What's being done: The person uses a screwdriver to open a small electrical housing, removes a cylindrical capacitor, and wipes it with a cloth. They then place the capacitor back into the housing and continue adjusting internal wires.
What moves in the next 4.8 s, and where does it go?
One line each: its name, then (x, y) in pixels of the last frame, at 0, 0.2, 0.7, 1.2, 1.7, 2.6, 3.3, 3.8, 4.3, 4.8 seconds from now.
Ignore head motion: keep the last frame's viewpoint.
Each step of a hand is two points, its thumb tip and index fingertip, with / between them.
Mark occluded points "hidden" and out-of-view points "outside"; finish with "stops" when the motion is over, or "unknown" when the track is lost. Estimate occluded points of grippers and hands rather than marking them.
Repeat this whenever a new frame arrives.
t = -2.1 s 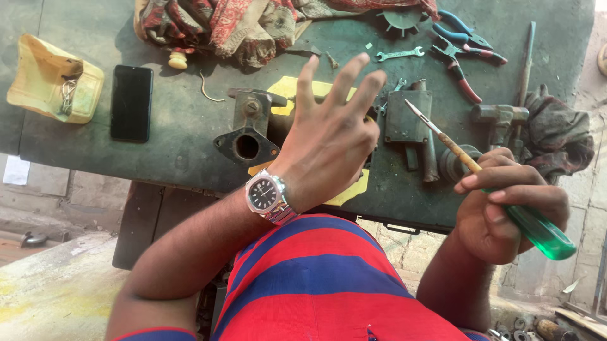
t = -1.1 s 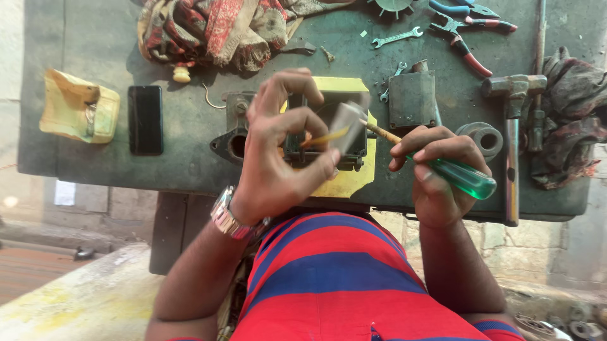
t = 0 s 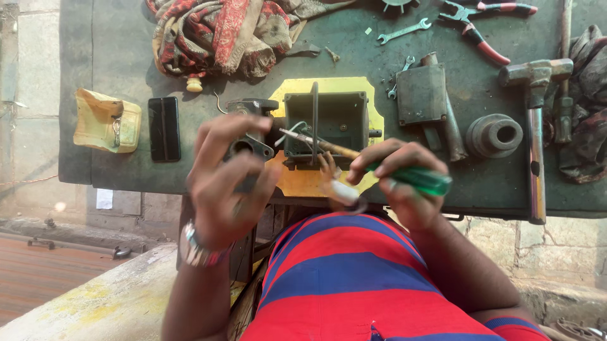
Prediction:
green-handled screwdriver: (372, 163) (374, 172) (429, 163) (426, 119) (424, 115) (507, 152) (421, 103) (425, 106) (399, 116) (410, 104)
black metal loop handle of the housing: (315, 123) (316, 125) (286, 109) (276, 101) (292, 77) (321, 87) (340, 68) (331, 68) (315, 77) (309, 85)
left hand: (277, 165)/(264, 169) (329, 150)/(317, 111) (304, 140)/(307, 98) (300, 134)/(305, 100) (300, 128)/(307, 112) (308, 137)/(318, 104) (314, 132)/(322, 103) (311, 132)/(318, 106) (310, 137)/(318, 108) (307, 137)/(315, 109)
right hand: (387, 177)/(380, 170) (390, 186)/(385, 178) (439, 178)/(445, 155) (458, 123)/(451, 121) (443, 118)/(441, 105) (567, 162)/(544, 153) (433, 97)/(430, 91) (441, 98)/(435, 93) (421, 113)/(413, 109) (419, 111)/(410, 106)

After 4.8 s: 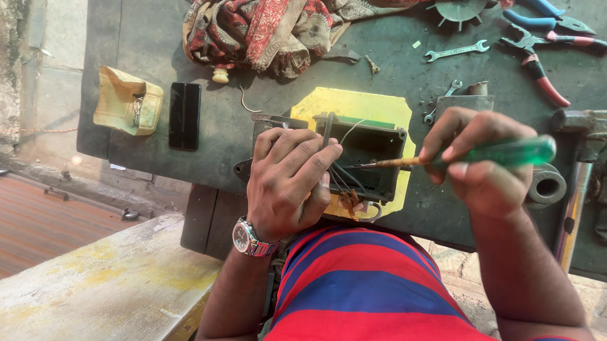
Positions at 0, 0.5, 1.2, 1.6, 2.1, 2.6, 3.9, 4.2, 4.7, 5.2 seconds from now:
green-handled screwdriver: (446, 158) (482, 176) (485, 182) (512, 186) (573, 159) (500, 213) (444, 140) (595, 134) (403, 173) (441, 136)
left hand: (321, 173)/(336, 145) (322, 170)/(332, 143) (322, 176)/(334, 144) (333, 183)/(343, 146) (322, 173)/(329, 147) (322, 194)/(322, 132) (326, 189)/(309, 129) (328, 190)/(304, 128) stops
right hand: (455, 170)/(446, 160) (498, 179)/(488, 165) (496, 187)/(489, 172) (552, 197)/(552, 170) (598, 144)/(603, 146) (545, 242)/(557, 206) (488, 131)/(478, 135) outside (404, 177)/(423, 158) (415, 112)/(427, 117)

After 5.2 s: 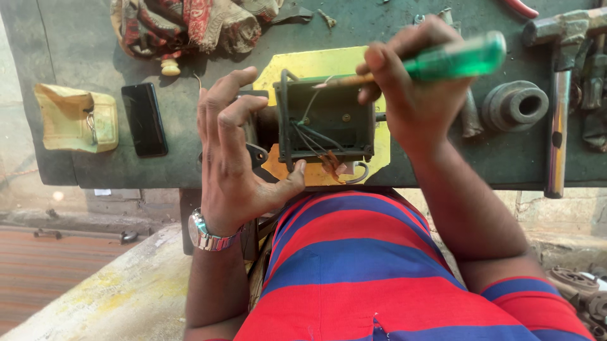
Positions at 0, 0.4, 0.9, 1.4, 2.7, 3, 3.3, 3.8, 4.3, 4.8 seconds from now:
green-handled screwdriver: (403, 71) (402, 53) (403, 151) (356, 185) (405, 116) (381, 165) (334, 203) (371, 69) (380, 71) (374, 145)
left hand: (301, 159)/(259, 100) (297, 158)/(258, 101) (300, 166)/(261, 109) (298, 165)/(257, 109) (299, 164)/(262, 109) (301, 163)/(260, 110) (303, 162)/(265, 109) (302, 161)/(261, 108) (305, 161)/(261, 108) (308, 161)/(269, 109)
right hand: (371, 50)/(385, 55) (430, 1)/(406, 39) (389, 140)/(384, 129) (330, 175)/(348, 169) (423, 82)/(399, 111) (374, 151)/(370, 146) (299, 192)/(317, 178) (320, 45)/(346, 82) (360, 31)/(364, 52) (345, 108)/(366, 132)

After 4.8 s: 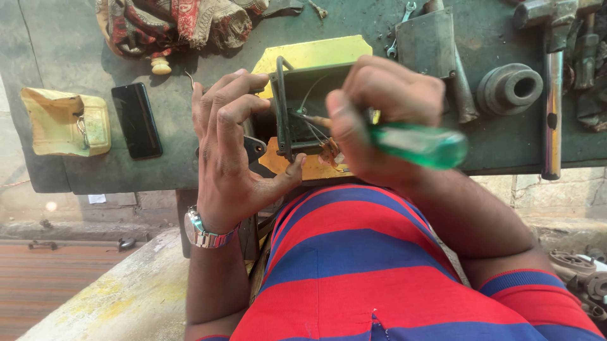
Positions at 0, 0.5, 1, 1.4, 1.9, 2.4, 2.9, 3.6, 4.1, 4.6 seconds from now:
green-handled screwdriver: (370, 133) (375, 56) (452, 73) (363, 134) (418, 114) (370, 143) (423, 140) (336, 147) (363, 179) (307, 176)
left hand: (303, 154)/(261, 101) (304, 151)/(260, 103) (301, 154)/(262, 101) (307, 150)/(266, 99) (302, 153)/(263, 105) (294, 149)/(266, 114) (293, 155)/(281, 137) (283, 143)/(273, 150) (284, 143)/(278, 139) (280, 142)/(275, 146)
right hand: (339, 96)/(361, 120) (325, 29)/(356, 68) (467, 21)/(428, 71) (315, 129)/(354, 127) (413, 92)/(399, 108) (300, 123)/(338, 125) (457, 137)/(429, 123) (327, 143)/(357, 135) (376, 188)/(383, 163) (285, 173)/(328, 151)

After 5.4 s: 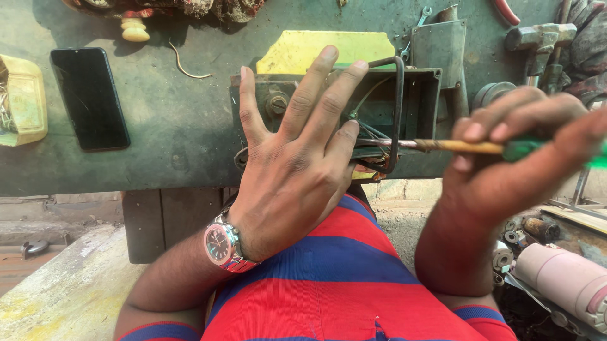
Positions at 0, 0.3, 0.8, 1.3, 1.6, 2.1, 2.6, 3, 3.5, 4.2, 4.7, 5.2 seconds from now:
green-handled screwdriver: (507, 150) (486, 204) (468, 204) (489, 194) (508, 182) (568, 130) (583, 102) (533, 139) (512, 154) (506, 132) (504, 124) (524, 148)
left hand: (339, 146)/(339, 144) (337, 147)/(327, 157) (339, 146)/(329, 152) (341, 145)/(340, 149) (339, 161)/(354, 136) (315, 146)/(335, 67) (328, 132)/(320, 118) (329, 142)/(328, 135) (354, 160)/(331, 161) (343, 148)/(327, 154) stops
right hand: (603, 135)/(498, 140) (526, 214)/(478, 185) (429, 173)/(465, 169) (483, 159)/(484, 168) (532, 155)/(513, 161) outside/(569, 137) outside/(591, 103) (540, 116)/(531, 134) (534, 121)/(523, 140) (525, 96)/(517, 113) (516, 88)/(509, 107) (555, 121)/(547, 129)

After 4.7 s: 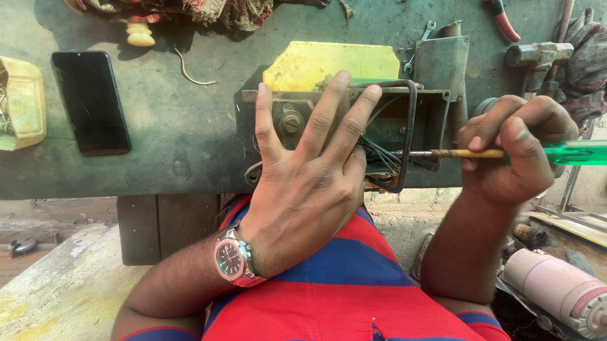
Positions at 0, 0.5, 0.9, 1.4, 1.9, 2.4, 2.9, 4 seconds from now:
green-handled screwdriver: (507, 153) (525, 179) (506, 171) (513, 175) (505, 165) (532, 182) (583, 170) (542, 144)
left hand: (351, 167)/(333, 175) (348, 168)/(332, 174) (351, 167)/(334, 173) (351, 168)/(335, 173) (351, 168)/(336, 171) (357, 171)/(355, 157) (362, 188)/(378, 148) (363, 185)/(383, 151)
right hand: (522, 121)/(513, 138) (558, 156)/(548, 162) (528, 148)/(524, 154) (554, 155)/(541, 162) (528, 148)/(522, 153) (561, 170)/(543, 169) (566, 165)/(544, 159) (525, 128)/(507, 129)

